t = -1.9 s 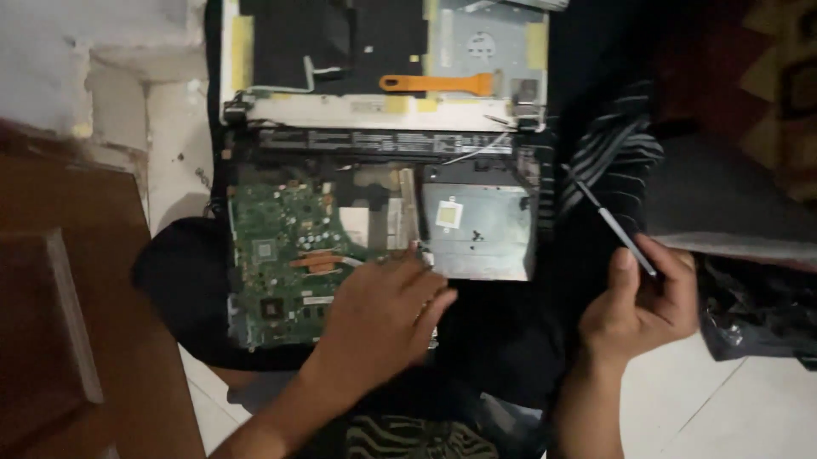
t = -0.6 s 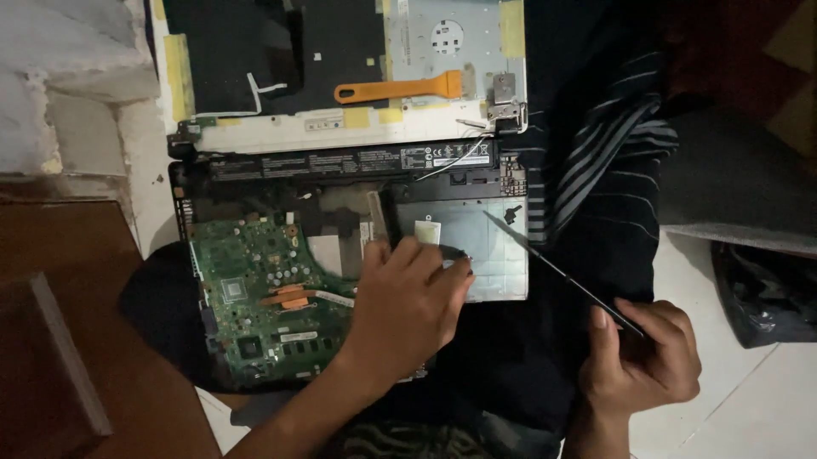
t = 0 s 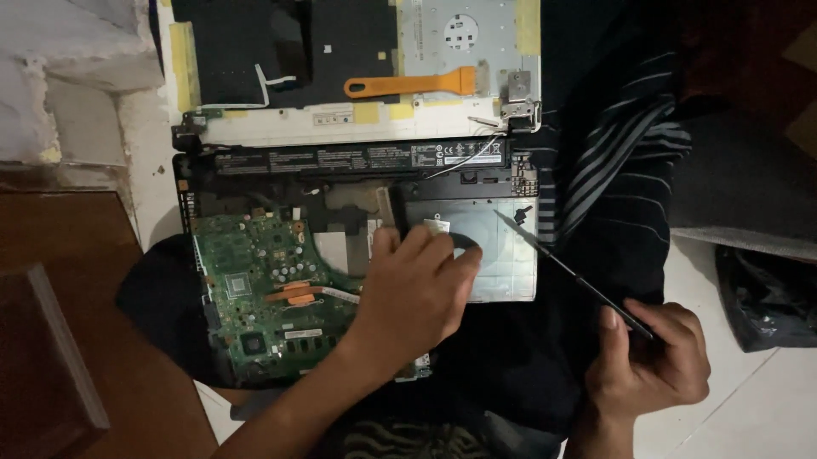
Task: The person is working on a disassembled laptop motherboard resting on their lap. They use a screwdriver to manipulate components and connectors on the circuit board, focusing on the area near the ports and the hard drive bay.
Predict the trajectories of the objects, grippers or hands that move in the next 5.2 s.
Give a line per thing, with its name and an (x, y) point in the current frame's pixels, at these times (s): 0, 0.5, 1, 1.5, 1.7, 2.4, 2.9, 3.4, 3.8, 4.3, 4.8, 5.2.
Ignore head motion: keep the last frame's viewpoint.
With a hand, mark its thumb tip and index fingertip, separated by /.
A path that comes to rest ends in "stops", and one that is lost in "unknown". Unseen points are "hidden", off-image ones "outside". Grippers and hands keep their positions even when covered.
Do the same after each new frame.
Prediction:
black precision screwdriver: (600, 296) (599, 296) (599, 296) (599, 296) (599, 295) (597, 296) (597, 295) (596, 292) (593, 297) (567, 338) (561, 345) (592, 317)
left hand: (466, 269)/(472, 255) (452, 257)/(453, 249) (453, 274)/(449, 269) (462, 267)/(472, 260) (454, 279)/(476, 259) (470, 258)/(469, 275) (414, 267)/(419, 282) (462, 303)/(459, 300) (475, 298)/(475, 303) (481, 292)/(487, 305) (476, 306)/(481, 307) (457, 262)/(455, 263)
right hand: (612, 304)/(632, 305) (612, 302)/(631, 302) (610, 302)/(630, 303) (609, 302)/(628, 302) (609, 300)/(629, 301) (613, 304)/(629, 303) (609, 298)/(627, 303) (606, 298)/(626, 299) (605, 303)/(624, 303) (581, 348)/(603, 344) (569, 346)/(593, 345) (598, 328)/(617, 326)

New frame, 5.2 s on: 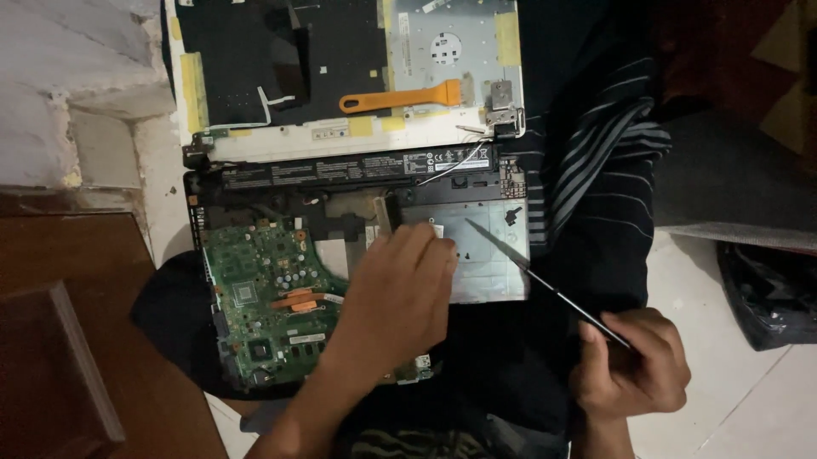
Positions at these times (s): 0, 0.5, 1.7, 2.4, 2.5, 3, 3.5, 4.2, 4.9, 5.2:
black precision screwdriver: (582, 311) (581, 311) (563, 315) (565, 328) (563, 328) (563, 328) (573, 316) (569, 308) (685, 356) (470, 349)
small square metal heatsink plate: (435, 231) (435, 231) (435, 231) (435, 231) (435, 231) (435, 231) (434, 234) (432, 237) (315, 315) (251, 361)
left hand: (447, 261)/(447, 262) (474, 256)/(472, 252) (477, 270)/(477, 271) (481, 295)/(478, 296) (480, 296)/(479, 295) (478, 297)/(477, 299) (463, 258)/(457, 255) (436, 252)/(432, 221) (307, 333)/(310, 325) (252, 376)/(240, 380)
right hand: (588, 320)/(607, 319) (585, 316)/(606, 314) (576, 323)/(595, 320) (577, 330)/(593, 326) (576, 332)/(593, 328) (575, 329)/(594, 326) (583, 322)/(604, 320) (581, 313)/(599, 315) (690, 376)/(652, 376) (449, 360)/(451, 347)

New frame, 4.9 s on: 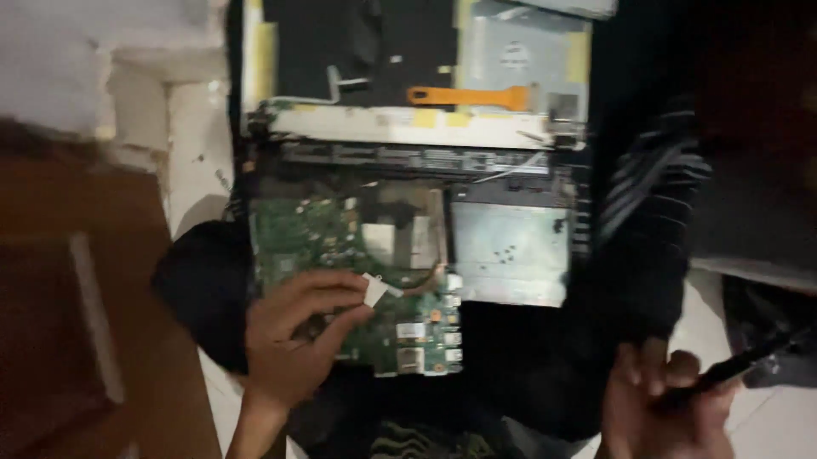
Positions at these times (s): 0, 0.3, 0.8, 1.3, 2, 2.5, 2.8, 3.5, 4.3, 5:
black precision screwdriver: (728, 368) (508, 344) (311, 370) (309, 343) (312, 353) (304, 346) stops
small square metal heatsink plate: (374, 289) (281, 330) (232, 359) (245, 327) (258, 318) (260, 317) (253, 313) stops
left hand: (364, 306)/(367, 299) (296, 345)/(286, 347) (258, 366)/(259, 362) (260, 336)/(253, 328) (277, 334)/(268, 322) (280, 334)/(273, 322) (277, 328)/(266, 319) (263, 325)/(258, 317) stops
right hand: (730, 389)/(695, 385) (486, 353)/(487, 341) (294, 368)/(300, 357) (295, 338)/(297, 331) (308, 343)/(309, 317) (303, 341)/(300, 313) (291, 339)/(296, 313) (299, 343)/(300, 311) stops

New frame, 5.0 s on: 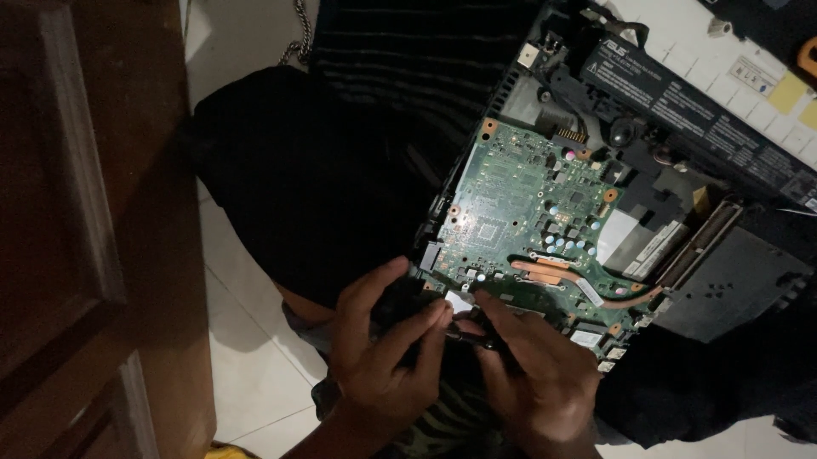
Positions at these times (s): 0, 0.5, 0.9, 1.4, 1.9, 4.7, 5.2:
black precision screwdriver: (485, 342) (484, 342) (483, 341) (484, 340) (486, 339) outside (789, 417)
right hand: (478, 337)/(481, 297) (476, 338)/(481, 297) (480, 336)/(480, 298) (479, 332)/(482, 296) (479, 333)/(480, 296) outside/(816, 441) (786, 405)/(786, 401)

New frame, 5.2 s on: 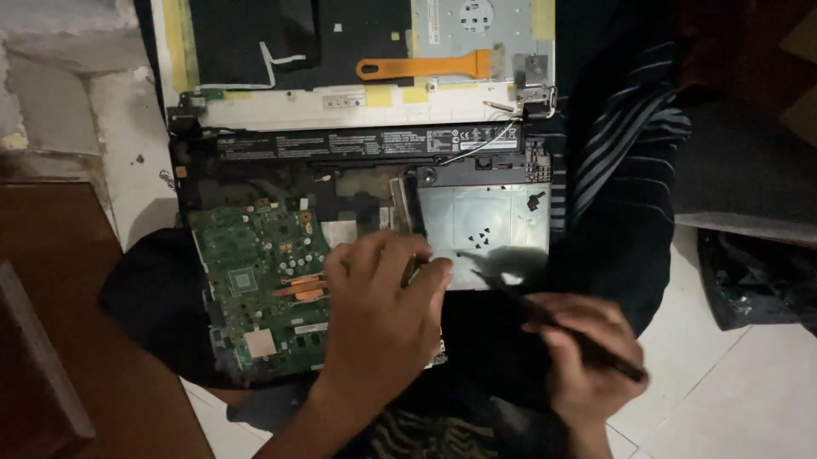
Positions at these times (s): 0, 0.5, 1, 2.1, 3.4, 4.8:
black precision screwdriver: (562, 329) (534, 319) (567, 349) (524, 357) (270, 363) (269, 368)
left hand: (440, 276)/(444, 271) (434, 267)/(446, 256) (475, 314)/(470, 294) (384, 356)/(371, 365) (247, 337)/(247, 308) (234, 338)/(235, 309)
right hand: (551, 320)/(557, 315) (513, 319)/(528, 315) (576, 361)/(583, 348) (517, 348)/(507, 342) (273, 378)/(265, 358) (263, 385)/(265, 355)

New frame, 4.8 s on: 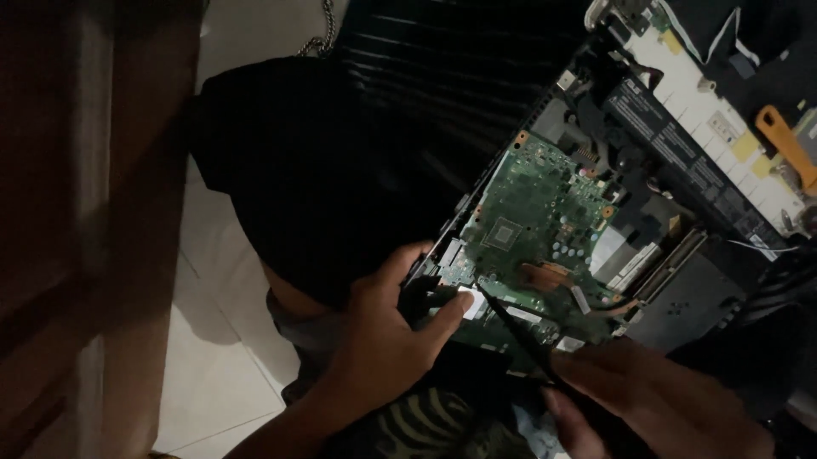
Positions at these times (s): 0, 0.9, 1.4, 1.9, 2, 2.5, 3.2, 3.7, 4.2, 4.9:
black precision screwdriver: (555, 372) (571, 349) (573, 340) (576, 344) (567, 339) (551, 349) (543, 353) (538, 353) (543, 351) (537, 353)
right hand: (540, 386)/(535, 348) (562, 314)/(541, 262) (714, 398)/(754, 388) (629, 425)/(638, 408) (612, 382)/(620, 361) (525, 379)/(582, 382) (532, 407)/(542, 354) (554, 446)/(538, 362) (564, 429)/(559, 367) (510, 395)/(543, 382)

